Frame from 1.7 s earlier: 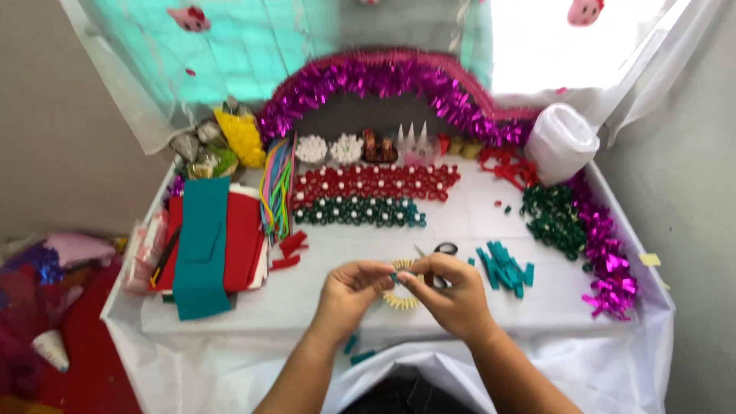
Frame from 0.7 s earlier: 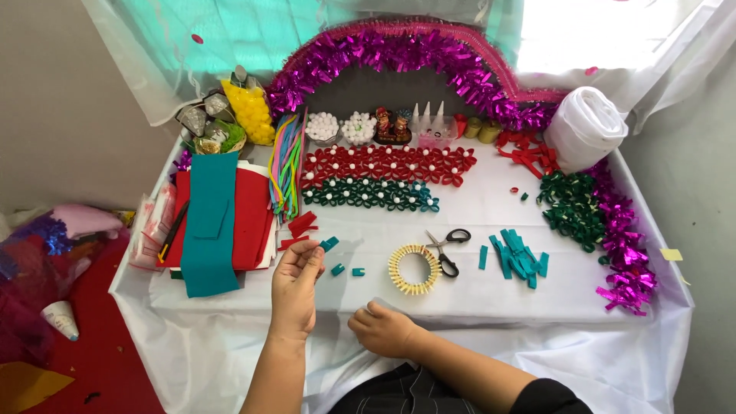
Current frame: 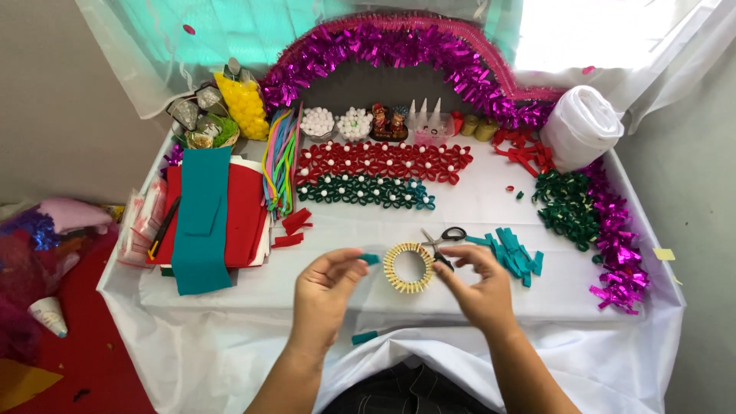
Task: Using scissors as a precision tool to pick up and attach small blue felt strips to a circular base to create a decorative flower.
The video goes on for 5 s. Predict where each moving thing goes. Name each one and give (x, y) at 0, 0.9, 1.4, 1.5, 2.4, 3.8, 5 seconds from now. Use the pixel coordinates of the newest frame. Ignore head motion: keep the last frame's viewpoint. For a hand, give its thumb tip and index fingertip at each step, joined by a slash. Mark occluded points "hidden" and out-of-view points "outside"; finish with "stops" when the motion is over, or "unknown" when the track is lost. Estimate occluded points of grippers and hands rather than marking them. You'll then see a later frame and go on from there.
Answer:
teal felt strip: (369, 259) (406, 278) (406, 281) (406, 280) (374, 272) (365, 275) (400, 290)
left hand: (364, 266)/(360, 252) (405, 287)/(402, 275) (409, 291)/(404, 272) (408, 291)/(405, 273) (373, 279)/(370, 271) (365, 281)/(362, 272) (402, 300)/(399, 289)
right hand: (435, 267)/(439, 252) (415, 286)/(412, 276) (418, 281)/(416, 282) (417, 281)/(416, 282) (422, 248)/(429, 255) (430, 248)/(439, 233) (411, 288)/(429, 257)

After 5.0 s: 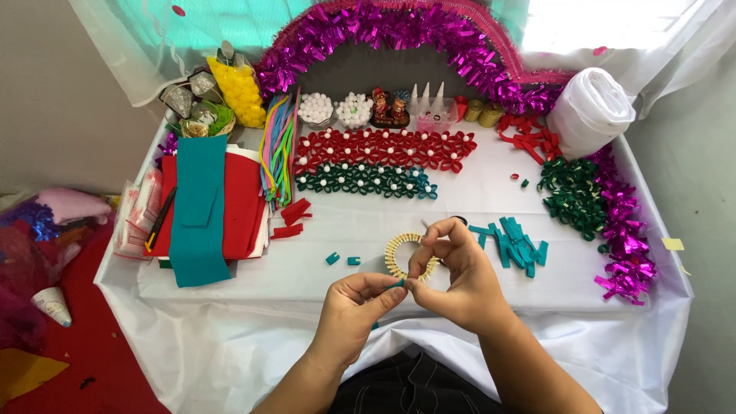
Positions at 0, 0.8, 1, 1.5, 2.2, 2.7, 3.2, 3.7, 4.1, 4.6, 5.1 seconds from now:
teal felt strip: (399, 283) (392, 288) (389, 294) (388, 309) (399, 317) (404, 331) (366, 285) (349, 278) (335, 253) (332, 245) (332, 245)
teal felt strip: (482, 240) (482, 240) (482, 240) (482, 240) (482, 240) (482, 240) (482, 240) (482, 240) (482, 240) (476, 250) (458, 252)
left hand: (401, 293)/(398, 281) (397, 290)/(400, 290) (398, 295)/(396, 295) (397, 307)/(394, 309) (405, 315)/(401, 309) (409, 329)/(405, 323) (372, 289)/(374, 292) (358, 281)/(359, 286) (337, 256)/(328, 247) (316, 247)/(309, 234) (360, 257)/(358, 241)
right hand: (410, 282)/(428, 250) (409, 286)/(439, 260) (409, 294)/(442, 267) (406, 305)/(445, 277) (410, 319)/(458, 276) (413, 330)/(432, 261) (468, 251)/(495, 243) (488, 248)/(512, 245) (478, 254)/(489, 252) (482, 259)/(484, 255) (472, 257)/(476, 240)

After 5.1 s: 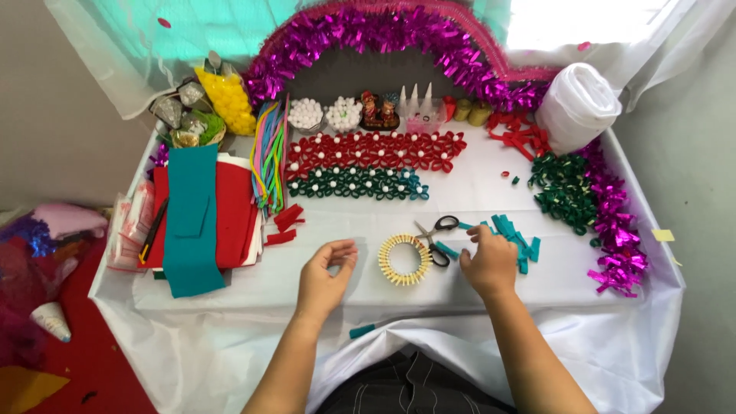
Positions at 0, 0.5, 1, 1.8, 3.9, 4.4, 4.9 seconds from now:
teal felt strip: (447, 250) (445, 245) (467, 239) (406, 282) (408, 285) (401, 271) (373, 236)
left hand: (355, 258)/(352, 242) (361, 264)/(361, 250) (363, 260)/(362, 254) (405, 291)/(407, 275) (387, 287)/(389, 282) (381, 277)/(383, 272) (370, 251)/(369, 242)
right hand: (467, 254)/(471, 237) (458, 251)/(458, 249) (458, 246)/(463, 249) (401, 282)/(404, 278) unknown

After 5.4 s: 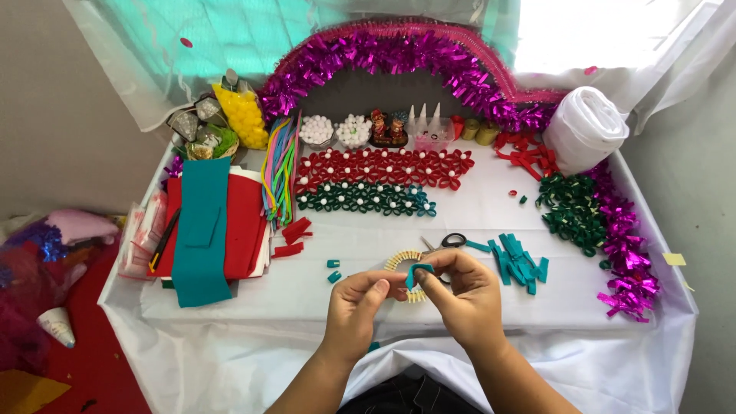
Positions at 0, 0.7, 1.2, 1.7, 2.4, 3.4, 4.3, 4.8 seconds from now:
teal felt strip: (416, 273) (408, 286) (410, 288) (385, 279) (378, 281) (396, 285) stops
left hand: (389, 281)/(406, 280) (406, 294)/(403, 284) (407, 294)/(405, 286) (380, 283)/(382, 282) (373, 285)/(374, 281) (393, 292)/(394, 289) stops
right hand: (417, 272)/(422, 273) (415, 292)/(418, 289) (415, 292)/(418, 291) (447, 249)/(449, 251) (421, 252)/(422, 255) (401, 284)/(405, 286) (406, 287)/(413, 288) (405, 287)/(415, 287)

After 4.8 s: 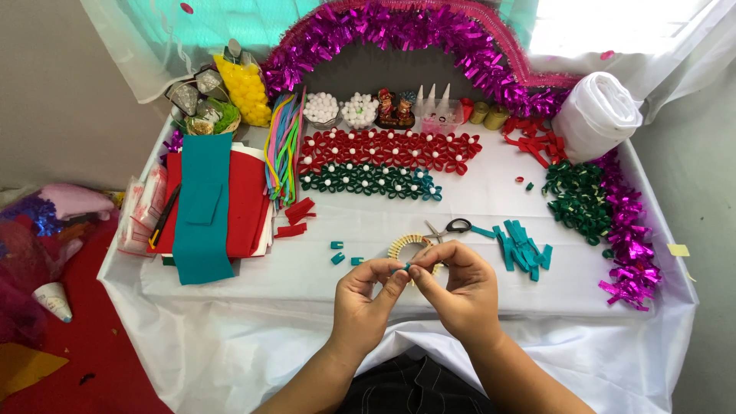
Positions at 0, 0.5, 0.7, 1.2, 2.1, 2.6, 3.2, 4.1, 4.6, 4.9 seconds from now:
teal felt strip: (407, 267) (404, 273) (399, 275) (405, 281) (405, 292) (405, 298) (408, 306) (344, 251) (347, 248) (349, 247)
left hand: (404, 274)/(403, 269) (410, 280)/(406, 273) (406, 279)/(402, 277) (411, 288)/(409, 281) (413, 296)/(410, 296) (415, 303)/(408, 300) (414, 311)/(410, 306) (343, 253)/(339, 249) (333, 262)/(343, 247) (339, 268)/(348, 252)
right hand: (413, 268)/(423, 268) (419, 277)/(456, 265) (424, 278)/(456, 258) (422, 284)/(457, 261) (420, 294)/(458, 265) (419, 306)/(460, 263) (418, 310)/(447, 259) (489, 268)/(510, 258) (506, 261)/(528, 262) (502, 258)/(523, 260)

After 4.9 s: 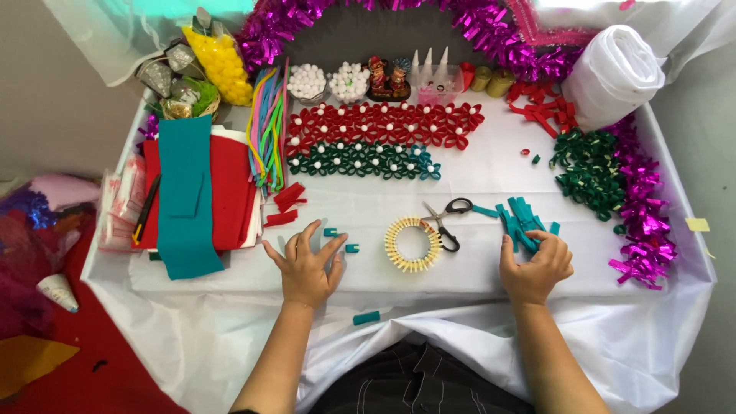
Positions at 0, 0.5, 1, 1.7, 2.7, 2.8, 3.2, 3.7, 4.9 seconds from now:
teal felt strip: (530, 244) (516, 245) (516, 238) (512, 247) (410, 290) (411, 289) (434, 249) (432, 259) (380, 225)
left hand: (335, 256)/(344, 239) (337, 257)/(346, 239) (339, 257)/(339, 231) (338, 253)/(330, 233) unknown
right hand: (507, 239)/(529, 241) (504, 243)/(514, 241) (518, 241)/(519, 241) (513, 250)/(516, 245) (417, 293)/(410, 294) (418, 292)/(415, 289) (436, 254)/(443, 254) (445, 263)/(446, 258) (431, 216)/(432, 219)

